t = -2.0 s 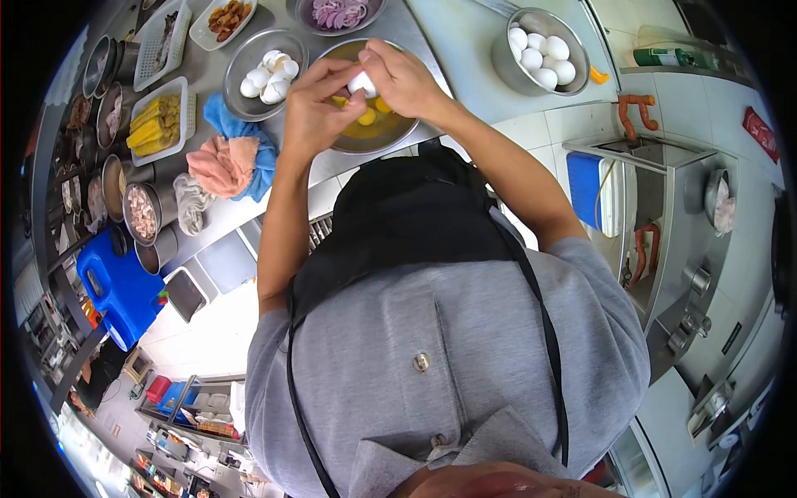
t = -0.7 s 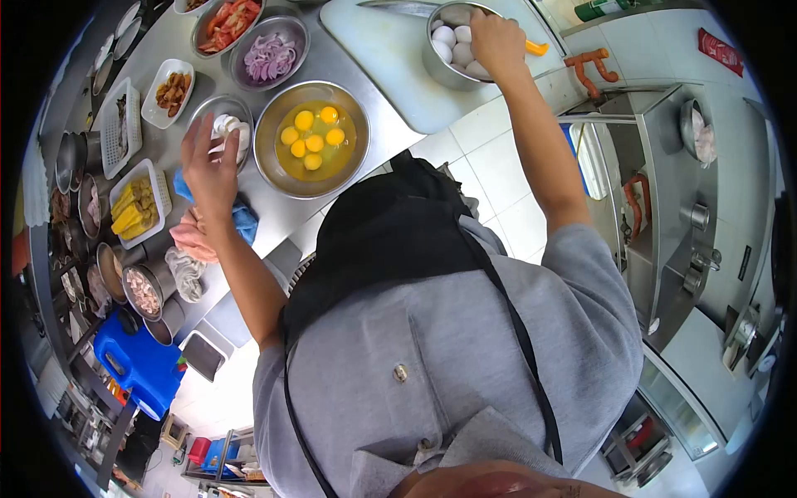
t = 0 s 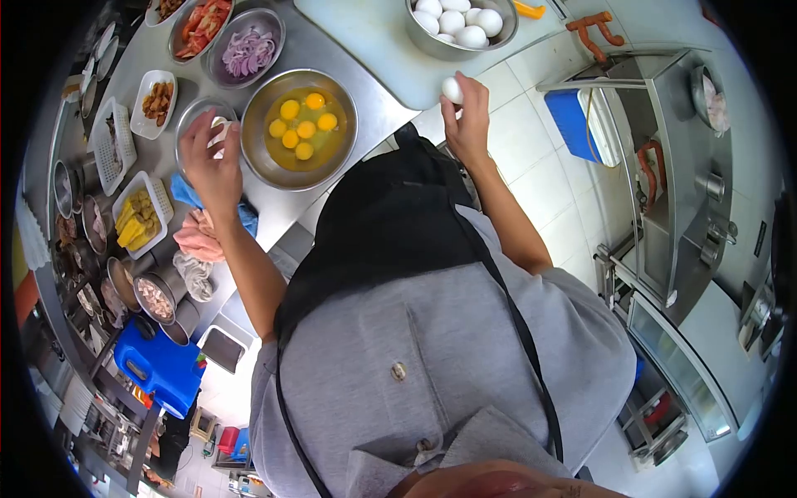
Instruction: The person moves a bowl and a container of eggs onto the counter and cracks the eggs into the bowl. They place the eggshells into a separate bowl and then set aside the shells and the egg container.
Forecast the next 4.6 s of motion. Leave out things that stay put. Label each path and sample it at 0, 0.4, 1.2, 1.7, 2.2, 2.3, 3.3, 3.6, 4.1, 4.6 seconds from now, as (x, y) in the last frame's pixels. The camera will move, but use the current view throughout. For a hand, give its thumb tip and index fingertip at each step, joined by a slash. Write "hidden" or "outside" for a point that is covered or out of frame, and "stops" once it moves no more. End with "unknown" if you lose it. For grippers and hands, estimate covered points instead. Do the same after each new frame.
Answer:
white egg: (452, 91) (334, 117) (284, 129) (251, 115) hidden hidden hidden hidden hidden hidden
white egg: hidden hidden hidden hidden (467, 33) (463, 26) (326, 103) (301, 123) (287, 124) (266, 114)
left hand: (233, 120)/(215, 104) (338, 126)/(328, 89) (290, 134)/(281, 105) (255, 126)/(234, 104) (189, 155)/(152, 155) (191, 154)/(155, 153) (334, 117)/(322, 80) (308, 127)/(296, 98) (289, 131)/(280, 102) (280, 121)/(259, 96)
right hand: (441, 94)/(454, 70) (340, 91)/(335, 94) (282, 113)/(292, 104) (291, 89)/(278, 58) (488, 29)/(454, 29) (488, 30)/(456, 22) (331, 70)/(324, 91) (294, 93)/(302, 105) (277, 101)/(286, 100) (260, 104)/(257, 87)

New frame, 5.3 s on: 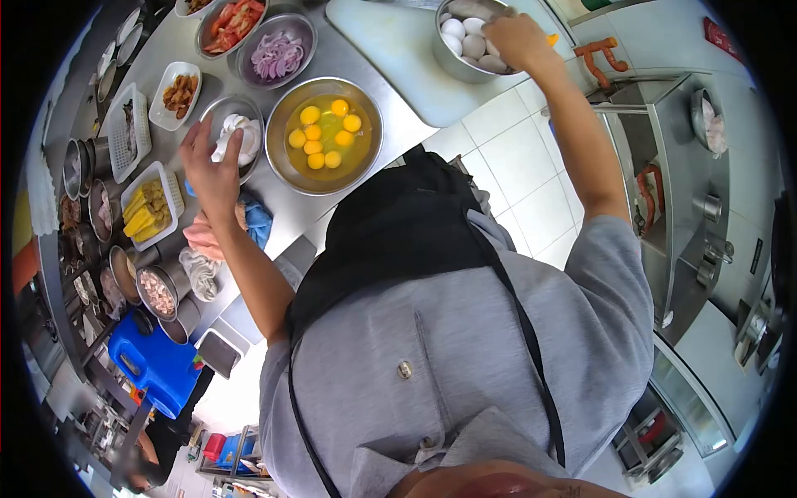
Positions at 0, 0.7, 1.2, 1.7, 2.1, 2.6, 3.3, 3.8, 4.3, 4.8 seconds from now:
white egg: hidden (470, 102) (349, 122) (341, 133) (341, 131) (338, 131) (311, 106) (214, 125) hidden hidden
left hand: (239, 127)/(210, 109) (282, 115)/(270, 94) (355, 130)/(355, 96) (343, 126)/(344, 120) (340, 125)/(339, 125) (331, 126)/(334, 118) (297, 124)/(301, 95) (217, 138)/(203, 116) (217, 211)/(195, 209) (240, 226)/(225, 217)
right hand: (507, 44)/(490, 26) (461, 99)/(470, 87) (353, 96)/(356, 106) (324, 103)/(340, 108) (321, 101)/(338, 112) (315, 105)/(336, 113) (295, 121)/(316, 89) (206, 110)/(225, 83) (478, 29)/(478, 15) (494, 25)/(486, 7)

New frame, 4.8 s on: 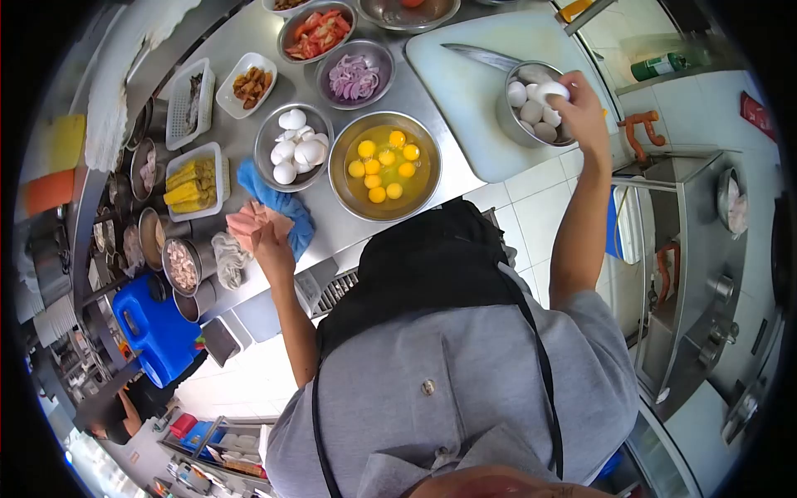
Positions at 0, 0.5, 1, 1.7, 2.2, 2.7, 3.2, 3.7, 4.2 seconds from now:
white egg: (553, 95) (543, 178) (502, 173) (391, 159) (384, 143) hidden hidden hidden hidden
white egg: hidden hidden hidden hidden hidden hidden (588, 128) (522, 173) (401, 151)
left hand: (283, 228)/(271, 216) (296, 196)/(279, 176) (373, 180)/(365, 149) (393, 165)/(398, 140) (386, 153)/(388, 125) (275, 140)/(256, 125) (273, 145)/(252, 128) (335, 128)/(324, 104) (411, 161)/(411, 131)
right hand: (555, 97)/(551, 79) (530, 181)/(551, 165) (510, 170)/(502, 156) (398, 133)/(400, 142) (384, 136)/(387, 111) (517, 88)/(524, 84) (571, 126)/(575, 108) (509, 166)/(523, 153) (407, 132)/(401, 136)

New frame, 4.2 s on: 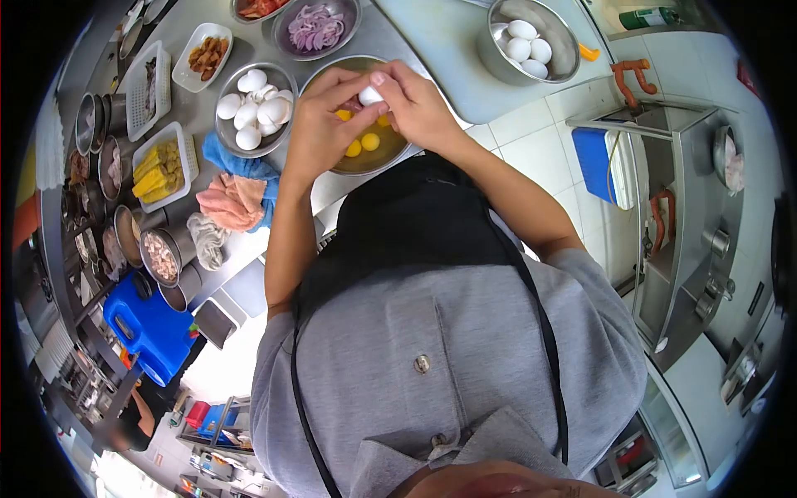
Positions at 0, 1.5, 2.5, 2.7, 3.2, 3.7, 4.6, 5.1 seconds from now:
white egg: (371, 95) (339, 81) hidden hidden hidden hidden hidden hidden
white egg: hidden hidden hidden (512, 44) (511, 118) (430, 96) (350, 107) (272, 103)
left hand: (383, 104)/(381, 70) (338, 99)/(349, 72) (224, 158)/(205, 146) (231, 159)/(214, 147) (269, 115)/(256, 97) (408, 113)/(411, 75) (349, 115)/(358, 86) (274, 119)/(256, 96)
right hand: (376, 73)/(371, 79) (351, 92)/(359, 70) (539, 46)/(506, 36) (535, 48)/(506, 36) (498, 122)/(516, 99) (442, 86)/(422, 83) (356, 98)/(372, 81) (371, 75)/(366, 38)

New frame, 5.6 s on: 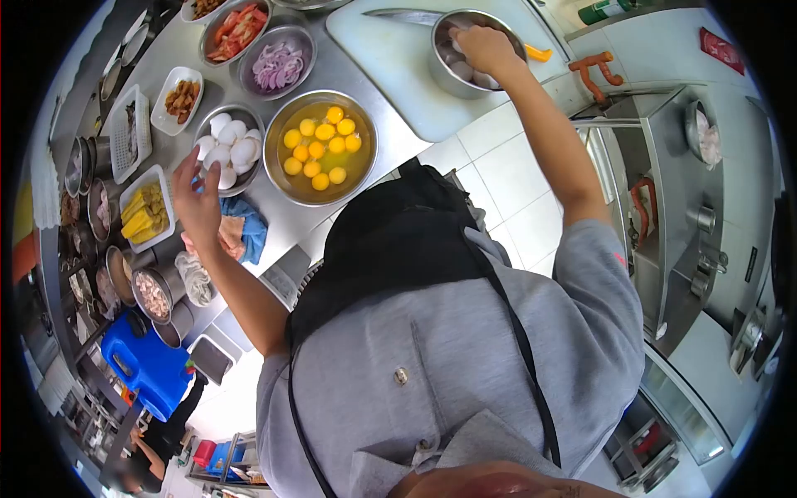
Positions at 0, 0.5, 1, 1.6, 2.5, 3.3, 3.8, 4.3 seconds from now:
white egg: hidden (486, 54) (480, 129) (389, 129) (323, 134) hidden hidden hidden
white egg: hidden hidden (446, 50) (446, 50) (446, 50) (446, 50) (453, 49) (461, 129)
left hand: (214, 161)/(199, 145) (230, 160)/(216, 143) (250, 147)/(238, 127) (353, 147)/(348, 110) (312, 152)/(322, 121) (245, 114)/(224, 88) (256, 114)/(233, 87) (280, 124)/(258, 93)
right hand: (466, 44)/(461, 36) (477, 64)/(482, 35) (463, 134)/(483, 116) (404, 112)/(382, 114) (322, 143)/(322, 112) (456, 44)/(456, 23) (460, 56)/(455, 43) (454, 133)/(471, 113)

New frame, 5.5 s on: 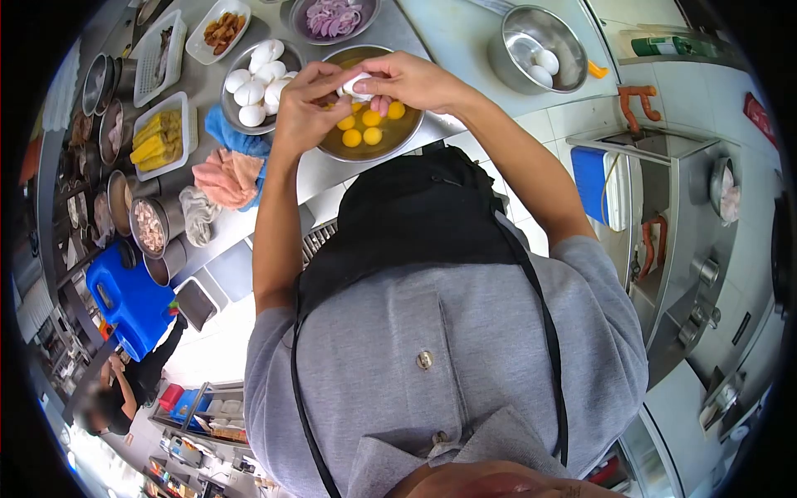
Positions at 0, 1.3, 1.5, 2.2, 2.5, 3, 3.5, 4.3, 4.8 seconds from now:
white egg: (547, 62) (547, 62) (547, 62) (523, 127) (526, 122) (451, 104) (375, 103) hidden hidden
white egg: (540, 76) (540, 76) (540, 76) (540, 76) (540, 76) (540, 76) (540, 76) (540, 76) (538, 58)
left hand: (345, 96)/(358, 66) (246, 76)/(236, 61) (245, 64)/(233, 46) (286, 94)/(281, 59) (322, 88)/(322, 51) (411, 112)/(417, 71) (379, 111)/(383, 83) (230, 99)/(213, 102) (219, 81)/(202, 77)
right hand: (354, 83)/(344, 83) (527, 24)/(523, 1) (555, 48)/(544, 36) (510, 131)/(514, 91) (509, 120)/(535, 105) (469, 85)/(442, 83) (378, 75)/(389, 84) (475, 42)/(472, 31) (545, 53)/(534, 36)

